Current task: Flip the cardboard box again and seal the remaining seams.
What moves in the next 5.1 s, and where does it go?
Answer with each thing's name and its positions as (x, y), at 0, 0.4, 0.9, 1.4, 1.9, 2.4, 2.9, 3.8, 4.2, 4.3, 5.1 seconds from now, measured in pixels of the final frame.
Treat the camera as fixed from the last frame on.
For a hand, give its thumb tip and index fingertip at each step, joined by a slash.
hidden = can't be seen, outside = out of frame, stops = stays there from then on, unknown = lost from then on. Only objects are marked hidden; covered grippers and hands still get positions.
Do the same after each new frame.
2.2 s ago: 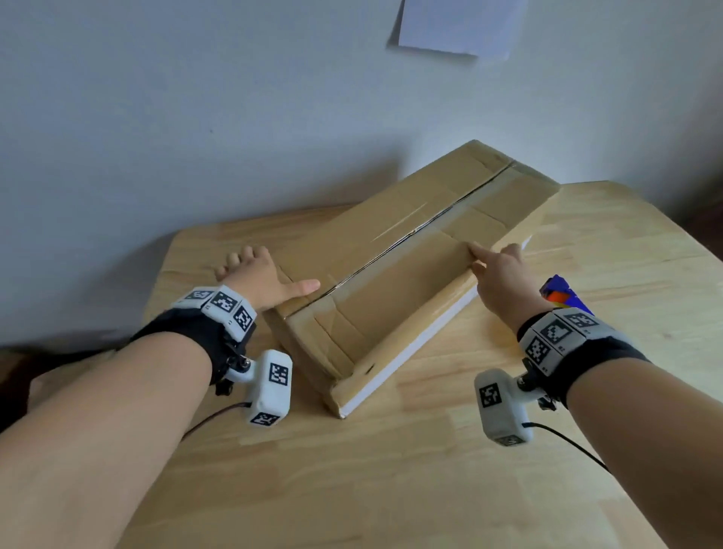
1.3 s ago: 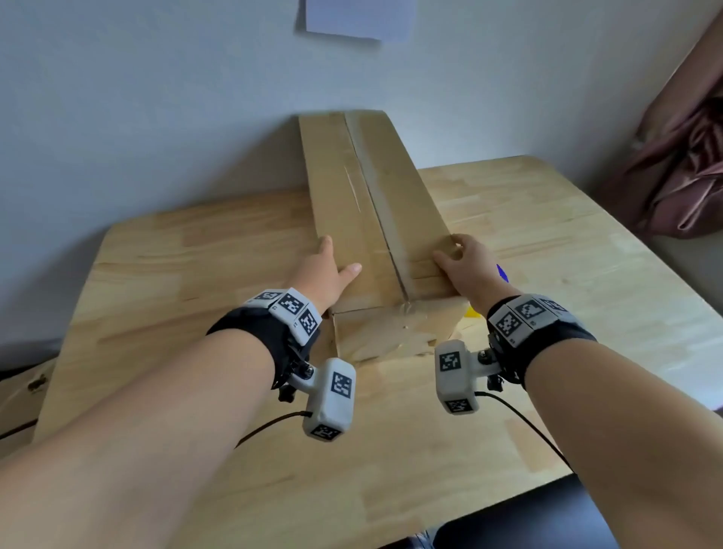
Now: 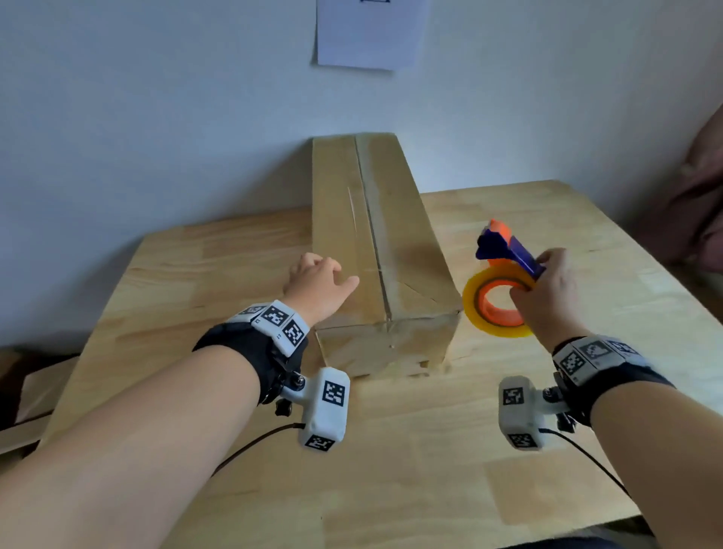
blue and orange tape dispenser: (503, 283) (423, 231) (390, 260) (383, 268) (356, 266) (420, 315) (400, 310) stops
left hand: (354, 275)/(339, 268) (331, 176)/(357, 228) (322, 242)/(324, 251) (310, 237)/(316, 245) (279, 258)/(275, 263) (286, 321)/(272, 342) (285, 315)/(263, 334) (298, 334)/(293, 356) (312, 340)/(303, 357) (313, 339)/(303, 358) (299, 337)/(316, 334)
right hand: (520, 292)/(537, 264) (439, 246)/(440, 199) (401, 276)/(394, 233) (374, 300)/(376, 235) (328, 282)/(292, 204) (384, 335)/(350, 299) (369, 316)/(356, 301) (369, 314)/(357, 302) (366, 315)/(356, 302) stops

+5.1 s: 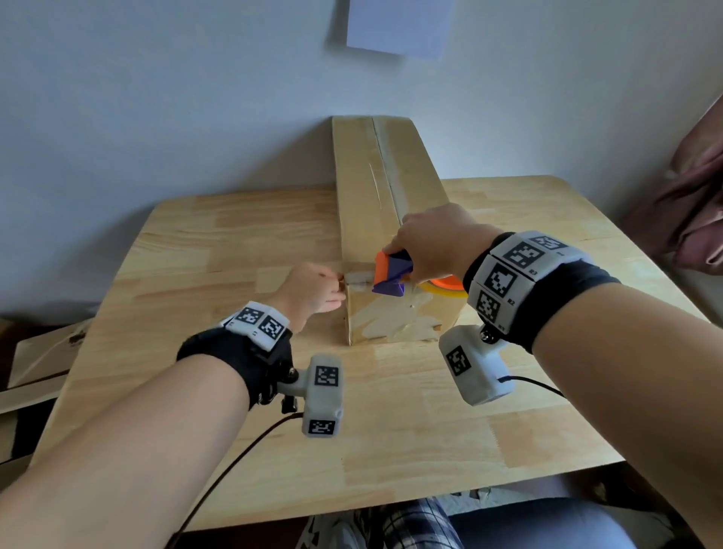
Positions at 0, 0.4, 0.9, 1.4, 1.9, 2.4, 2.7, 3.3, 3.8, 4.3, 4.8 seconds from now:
long cardboard box: (390, 224) (391, 222) (392, 222) (394, 225) (395, 226) (397, 222) (400, 227) (406, 233) (409, 234) stops
blue and orange tape dispenser: (418, 274) (423, 274) (437, 263) (471, 259) (466, 271) (469, 269) (485, 263) (520, 278) (566, 271) (571, 265) (572, 281)
left hand: (333, 289)/(349, 286) (361, 294)/(350, 252) (373, 308)/(369, 256) (371, 309)/(371, 255) (371, 323)/(380, 265) (410, 308)/(407, 256) (409, 297)/(409, 253) (448, 299)/(440, 262) (456, 290)/(454, 261) (466, 290)/(454, 259) (467, 295)/(465, 254)
right hand: (401, 272)/(392, 259) (407, 272)/(400, 261) (419, 267)/(383, 238) (462, 260)/(415, 236) (469, 263)/(422, 250) (448, 271)/(422, 248) (457, 271)/(427, 244) (493, 274)/(464, 253) (533, 265)/(495, 243) (542, 259)/(502, 238) (541, 276)/(511, 245)

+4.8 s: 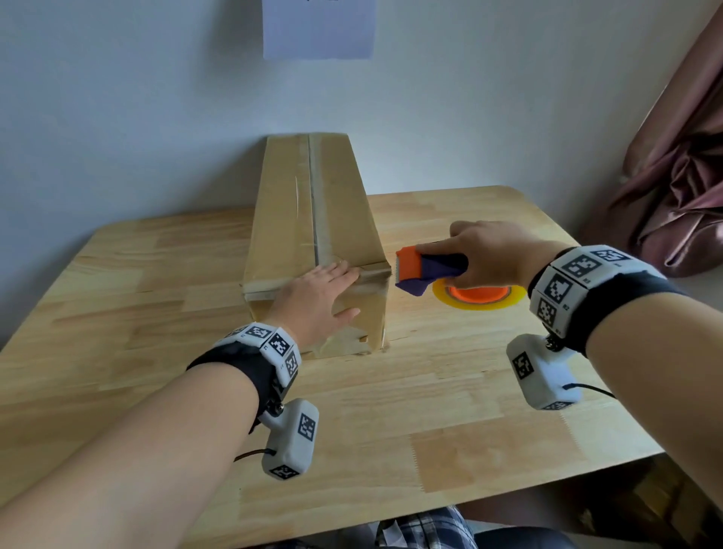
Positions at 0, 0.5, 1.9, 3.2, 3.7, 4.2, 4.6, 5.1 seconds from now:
long cardboard box: (316, 238) (318, 236) (321, 234) (331, 205) (307, 219) (295, 225) stops
blue and orange tape dispenser: (461, 277) (481, 274) (474, 296) (443, 307) stops
left hand: (362, 299)/(362, 256) (387, 292)/(400, 256) (392, 281)/(403, 256) (406, 285)/(401, 270) (318, 278)/(322, 277) (241, 310)/(255, 272) (254, 303)/(261, 273) (267, 321)/(269, 280)
right hand: (439, 275)/(407, 244) (462, 271)/(432, 245) (461, 288)/(433, 274) (436, 290)/(436, 271) (365, 291)/(369, 234) (293, 318)/(281, 280) (267, 293)/(274, 299) (263, 291)/(270, 295)

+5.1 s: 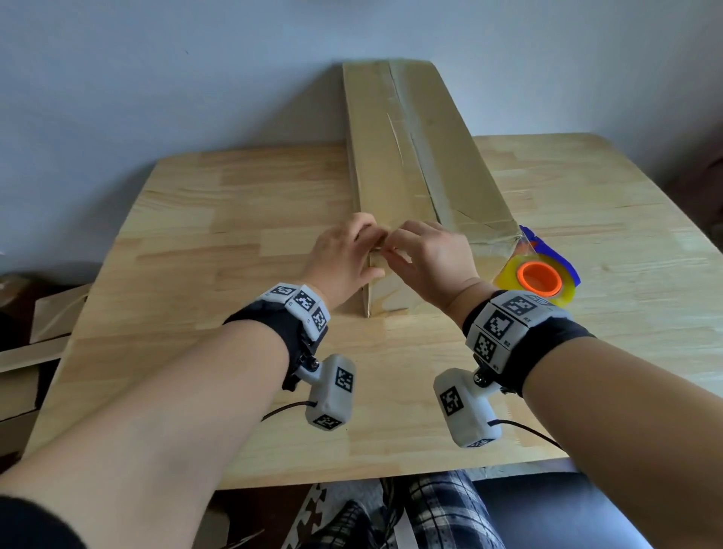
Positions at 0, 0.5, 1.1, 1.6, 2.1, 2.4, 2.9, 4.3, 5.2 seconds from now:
long cardboard box: (418, 175) (417, 181) (419, 189) (418, 190) (422, 188) (427, 188) (429, 186) (422, 180) (423, 177)
left hand: (379, 276)/(383, 233) (374, 265)/(374, 250) (380, 264)/(380, 260) (366, 270)/(393, 257) (354, 273)/(393, 254) (414, 245)/(416, 215) (451, 246)/(445, 204) (479, 250)/(489, 209) (497, 246)/(508, 220)
right hand: (387, 247)/(391, 251) (384, 251)/(392, 257) (400, 263)/(400, 242) (411, 261)/(408, 264) (438, 291)/(408, 260) (453, 254)/(430, 235) (500, 258)/(505, 211) (497, 252)/(505, 244) (517, 264)/(520, 276)

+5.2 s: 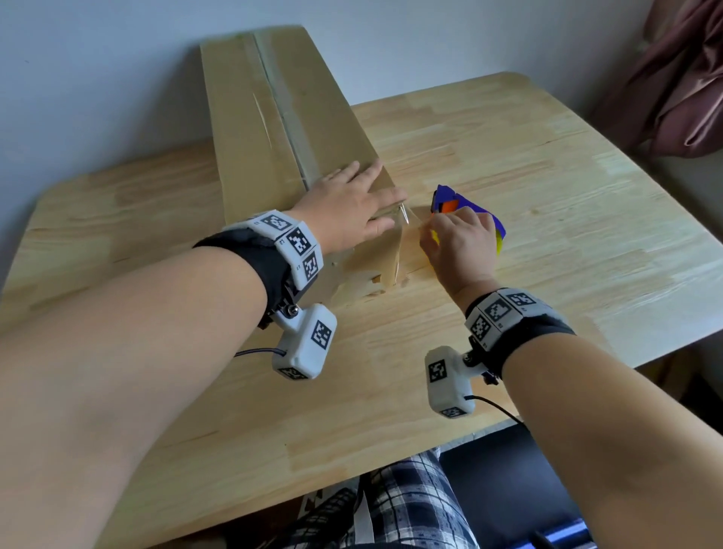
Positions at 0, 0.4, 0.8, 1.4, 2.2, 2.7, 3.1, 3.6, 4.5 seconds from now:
long cardboard box: (297, 156) (296, 157) (295, 157) (294, 160) (295, 154) (294, 154) (290, 161) (265, 186) (213, 174)
left hand: (395, 217)/(406, 185) (394, 220)/(403, 188) (398, 214)/(390, 166) (384, 219)/(366, 167) (380, 243)/(369, 168) (376, 231)/(367, 172) (278, 253)/(268, 201) (263, 294)/(261, 232) (164, 245)/(163, 200)
right hand: (426, 230)/(433, 242) (409, 240)/(414, 249) (434, 241)/(424, 224) (406, 208)/(406, 214) (393, 250)/(381, 202) (390, 231)/(382, 195) (390, 218)/(379, 192) (320, 210)/(359, 182) (359, 186)/(332, 143)

